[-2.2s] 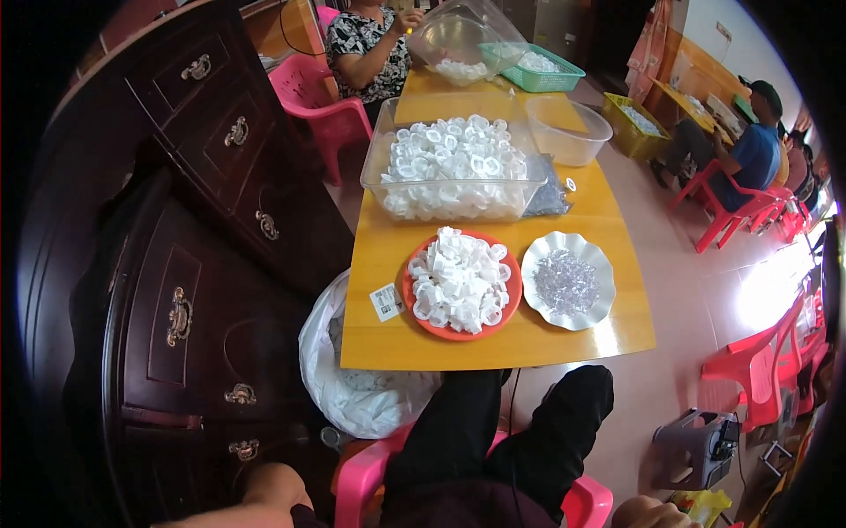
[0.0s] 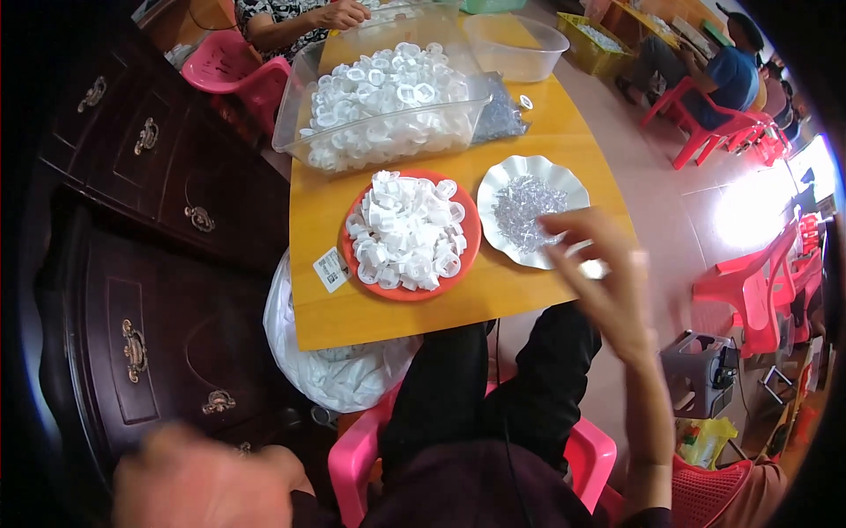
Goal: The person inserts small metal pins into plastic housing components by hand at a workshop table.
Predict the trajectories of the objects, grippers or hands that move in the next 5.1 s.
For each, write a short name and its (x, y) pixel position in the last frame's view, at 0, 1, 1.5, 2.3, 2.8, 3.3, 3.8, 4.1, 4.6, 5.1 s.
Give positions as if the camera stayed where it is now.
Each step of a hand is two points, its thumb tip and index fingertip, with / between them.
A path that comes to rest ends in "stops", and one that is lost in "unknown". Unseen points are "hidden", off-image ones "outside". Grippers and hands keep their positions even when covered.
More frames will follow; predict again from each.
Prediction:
white plastic housing: hidden (458, 198) (478, 213) (476, 353) (476, 354) (465, 347) (471, 316) (471, 316) (499, 363) (485, 386)
right hand: (559, 245)/(555, 223) (457, 208)/(450, 187) (481, 227)/(483, 201) (485, 372)/(488, 345) (484, 376)/(490, 348) (477, 369)/(482, 340) (485, 345)/(490, 310) (494, 334)/(491, 307) (609, 403)/(610, 399) (608, 417)/(603, 425)

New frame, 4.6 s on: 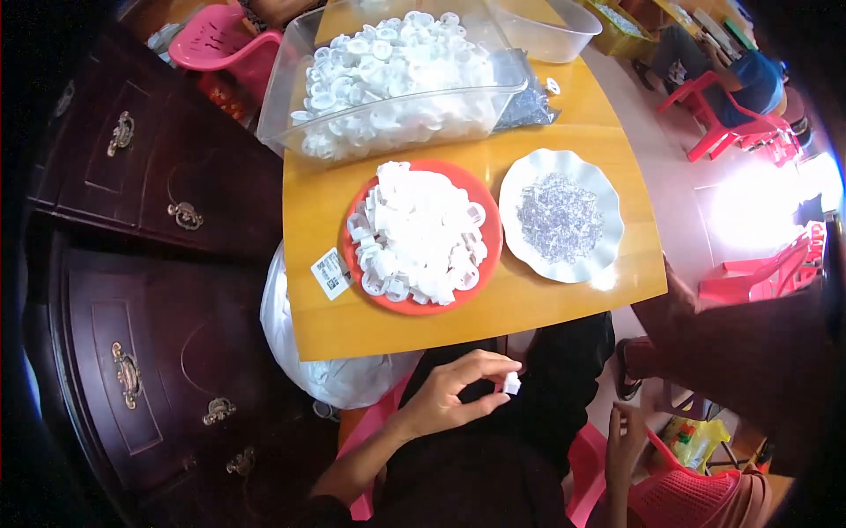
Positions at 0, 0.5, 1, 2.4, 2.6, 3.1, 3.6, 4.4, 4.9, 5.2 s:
white plastic housing: (510, 383) (494, 402) hidden hidden (477, 392) (478, 395) (458, 354) (465, 354) (470, 353) (464, 331)
small metal pins: hidden hidden hidden hidden hidden (576, 230) (519, 303) (482, 344) (479, 345) (492, 339)
left hand: (500, 395)/(514, 363) (496, 416)/(504, 386) (488, 436)/(508, 416) unknown
right hand: (614, 411)/(615, 407) (610, 423)/(604, 428) (602, 433)/(606, 433) (571, 243)/(576, 228) (565, 241)/(570, 229) (587, 230)/(583, 236) (536, 307)/(523, 295) (487, 356)/(499, 343) (485, 355)/(488, 339) (502, 348)/(501, 339)

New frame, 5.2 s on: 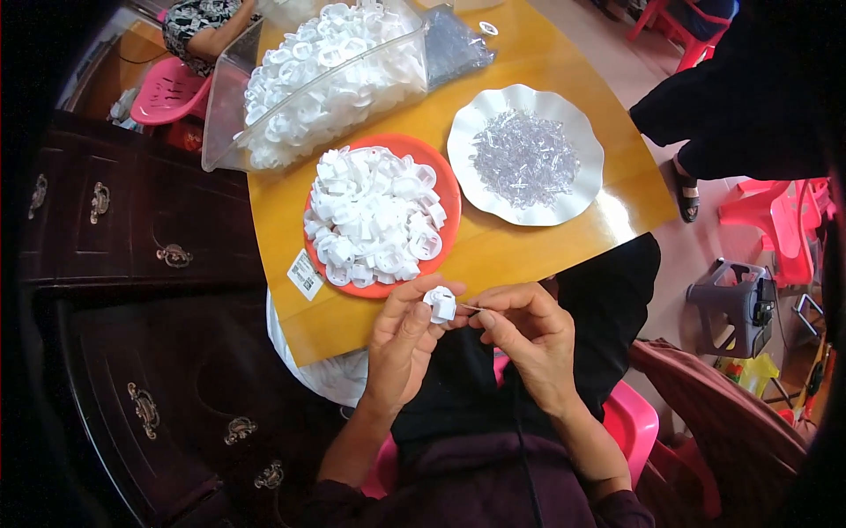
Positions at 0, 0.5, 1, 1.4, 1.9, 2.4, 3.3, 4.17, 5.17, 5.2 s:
white plastic housing: (439, 305) (447, 302) (447, 303) (454, 309) (465, 322) (470, 329) hidden hidden hidden hidden
small metal pins: hidden hidden hidden hidden hidden hidden hidden (555, 155) (468, 297) (464, 303)
left hand: (421, 308)/(435, 278) (430, 309)/(440, 273) (437, 316)/(442, 278) (451, 330)/(447, 286) (466, 348)/(459, 303) (472, 350)/(463, 319) (295, 74)/(290, 42) (532, 175)/(538, 148) (455, 296)/(455, 273) (452, 304)/(452, 284)
right hand: (483, 316)/(481, 306) (476, 321)/(480, 309) (473, 322)/(477, 311) (479, 321)/(479, 311) (485, 324)/(482, 317) (484, 331)/(487, 332) (586, 168)/(592, 160) (569, 155)/(574, 161) (477, 302)/(468, 292) (473, 307)/(465, 300)

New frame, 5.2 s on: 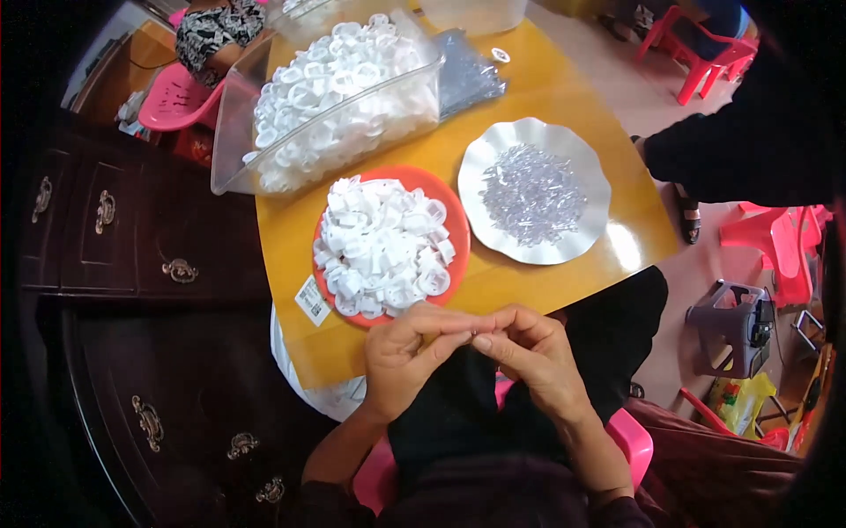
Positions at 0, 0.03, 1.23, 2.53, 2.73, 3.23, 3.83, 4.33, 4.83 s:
white plastic housing: hidden hidden (401, 304) (433, 336) (433, 337) (434, 340) (441, 345) (452, 348) (456, 352)
small metal pins: (473, 335) (469, 341) (457, 328) (452, 341) (453, 341) (453, 344) (459, 345) (465, 347) hidden
left hand: (461, 334)/(462, 313) (457, 341)/(458, 323) (397, 322)/(396, 296) (435, 357)/(426, 320) (435, 359)/(427, 324) (436, 360)/(428, 331) (440, 365)/(437, 341) (452, 369)/(451, 343) (455, 373)/(452, 348)
right hand: (482, 340)/(473, 329) (477, 345)/(469, 336) (470, 334)/(468, 332) (463, 348)/(463, 341) (463, 349)/(463, 342) (464, 352)/(464, 346) (471, 352)/(469, 345) (472, 347)/(471, 343) (472, 355)/(473, 355)

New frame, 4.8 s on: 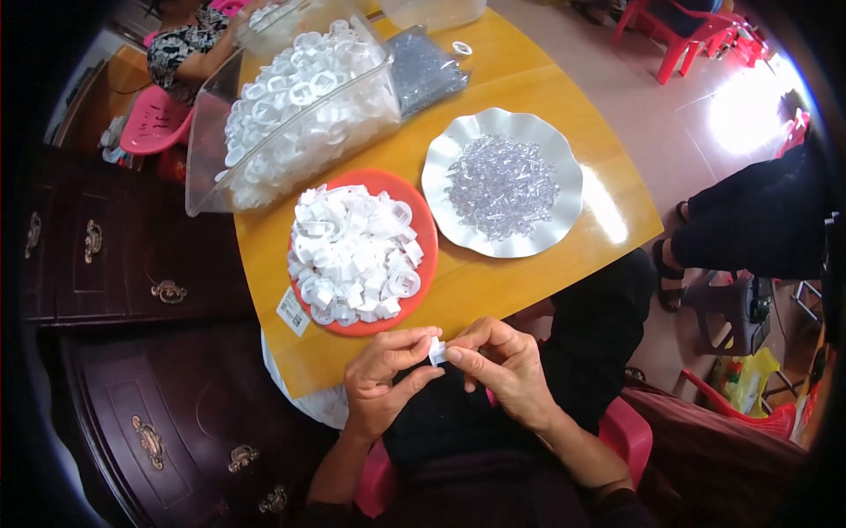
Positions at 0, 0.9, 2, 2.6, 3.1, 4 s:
small metal pins: hidden hidden hidden (410, 358) (408, 369) (441, 341)
left hand: (438, 372)/(431, 348) (325, 180)/(330, 146) (423, 293)/(424, 261) (401, 361)/(396, 358) (390, 371)/(386, 363) (388, 321)/(380, 299)
right hand: (453, 353)/(454, 354) (553, 161)/(557, 155) (436, 286)/(457, 282) (427, 371)/(419, 352) (423, 378)/(421, 365) (452, 345)/(451, 341)

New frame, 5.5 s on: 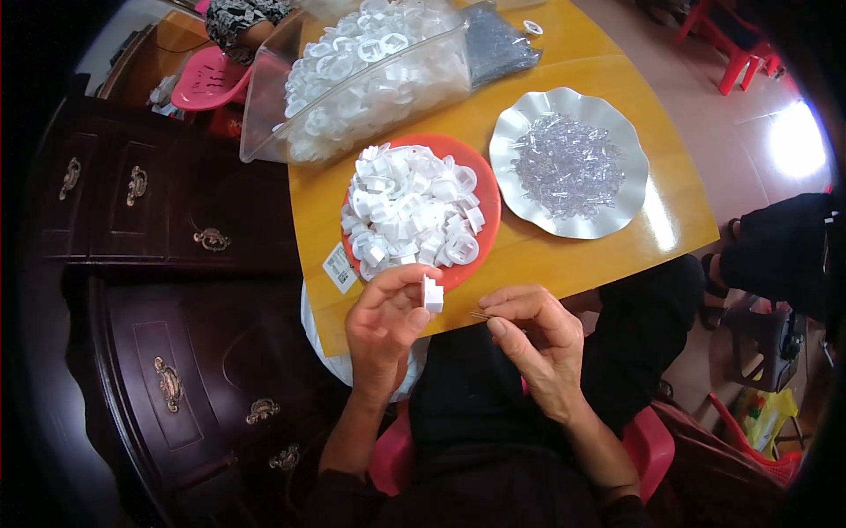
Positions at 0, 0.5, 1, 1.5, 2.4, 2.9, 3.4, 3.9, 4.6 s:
white plastic housing: (432, 294) (451, 300) (453, 301) (454, 304) (473, 318) (477, 307) (487, 299) (485, 308) (502, 304)
small metal pins: (478, 314) (474, 312) (471, 309) (471, 312) (487, 316) hidden hidden hidden (519, 304)
left hand: (428, 312)/(417, 264) (426, 306)/(452, 271) (435, 315)/(445, 275) (438, 319)/(447, 281) (465, 341)/(465, 296) (482, 345)/(476, 265) (486, 328)/(488, 271) (484, 336)/(482, 286) (502, 328)/(499, 283)
right hand: (493, 322)/(494, 315) (486, 316)/(485, 313) (485, 313)/(483, 307) (485, 315)/(483, 310) (497, 314)/(493, 312) (497, 324)/(494, 317) (512, 307)/(505, 296) (507, 311)/(503, 305) (528, 307)/(517, 300)

